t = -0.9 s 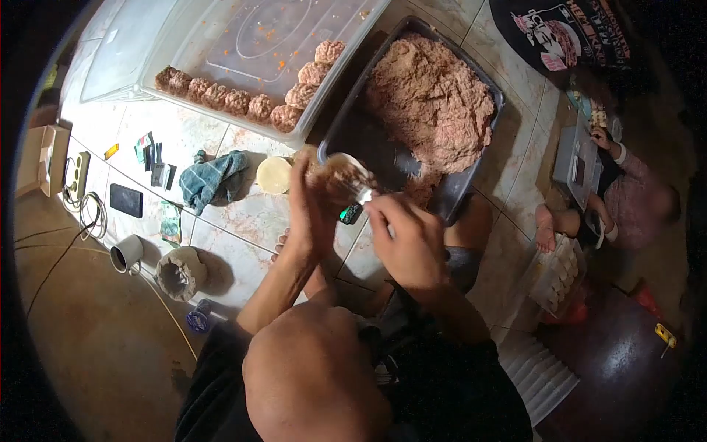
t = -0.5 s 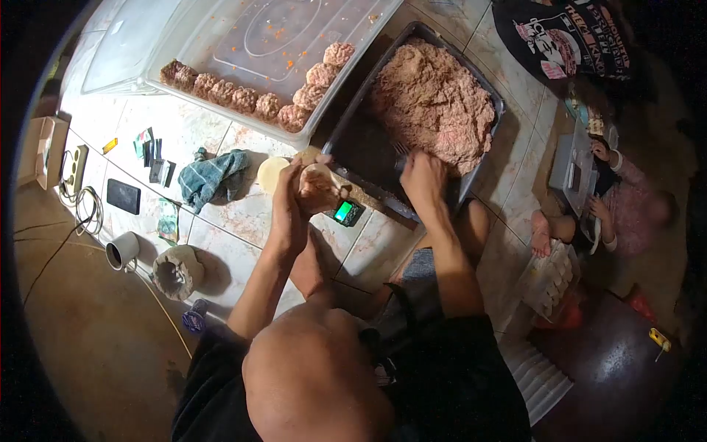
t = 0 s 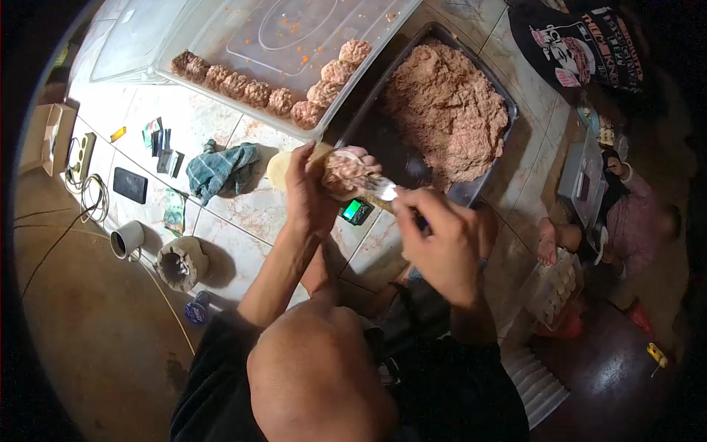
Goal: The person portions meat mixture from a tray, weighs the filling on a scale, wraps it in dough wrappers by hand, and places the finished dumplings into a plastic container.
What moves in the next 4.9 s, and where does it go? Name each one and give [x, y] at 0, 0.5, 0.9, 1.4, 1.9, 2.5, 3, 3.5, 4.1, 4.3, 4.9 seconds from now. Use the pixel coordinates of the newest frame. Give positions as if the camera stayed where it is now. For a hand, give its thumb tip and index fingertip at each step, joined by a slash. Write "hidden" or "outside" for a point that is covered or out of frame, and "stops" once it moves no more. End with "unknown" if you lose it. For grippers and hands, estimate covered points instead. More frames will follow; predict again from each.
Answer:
dough wrapper with meat filling: [347, 172] [342, 183] [370, 189] [385, 196] [385, 177] [370, 194] [353, 190] [362, 170] [368, 150] [371, 166] [384, 182]
metal fork with blue handle: [398, 197] [450, 192] [438, 172] [429, 208] [448, 214] [454, 206] [445, 224] [455, 211] [440, 210] [452, 230] [411, 207]
left hand: [309, 140]/[361, 148] [318, 149]/[369, 161] [397, 200]/[391, 183] [406, 203]/[393, 183] [433, 232]/[405, 164] [401, 208]/[381, 172] [398, 212]/[372, 182] [415, 197]/[385, 175] [413, 177]/[383, 162] [395, 186]/[378, 161] [397, 197]/[394, 173]
right hand: [401, 206]/[405, 202] [433, 187]/[440, 183] [423, 172]/[420, 182] [428, 205]/[425, 194] [446, 225]/[449, 218] [456, 216]/[455, 220] [436, 228]/[434, 239] [440, 224]/[438, 220] [438, 220]/[442, 224] [455, 224]/[457, 226] [421, 210]/[422, 215]

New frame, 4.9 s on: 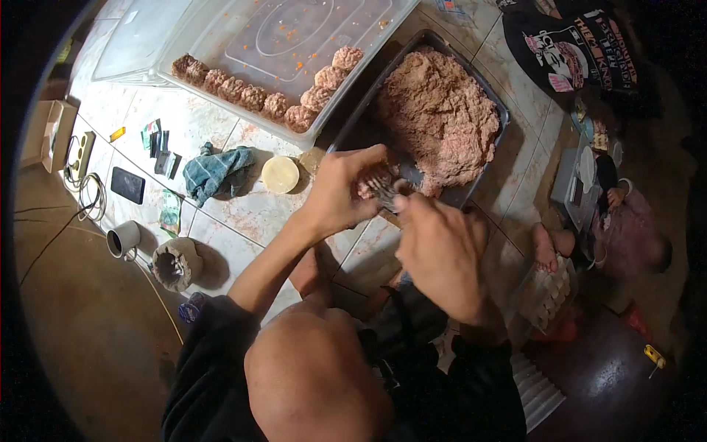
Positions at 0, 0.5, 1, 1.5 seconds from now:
dough wrapper with meat filling: [373, 183] [373, 197] [249, 258] [268, 243]
metal fork with blue handle: [393, 202] [397, 211] [408, 186] [387, 192]
left hand: [386, 199]/[383, 175] [399, 205]/[378, 187] [283, 214]/[259, 223] [305, 217]/[279, 224]
right hand: [408, 211]/[410, 215] [416, 220]/[418, 221] [423, 181]/[423, 178] [311, 227]/[306, 203]

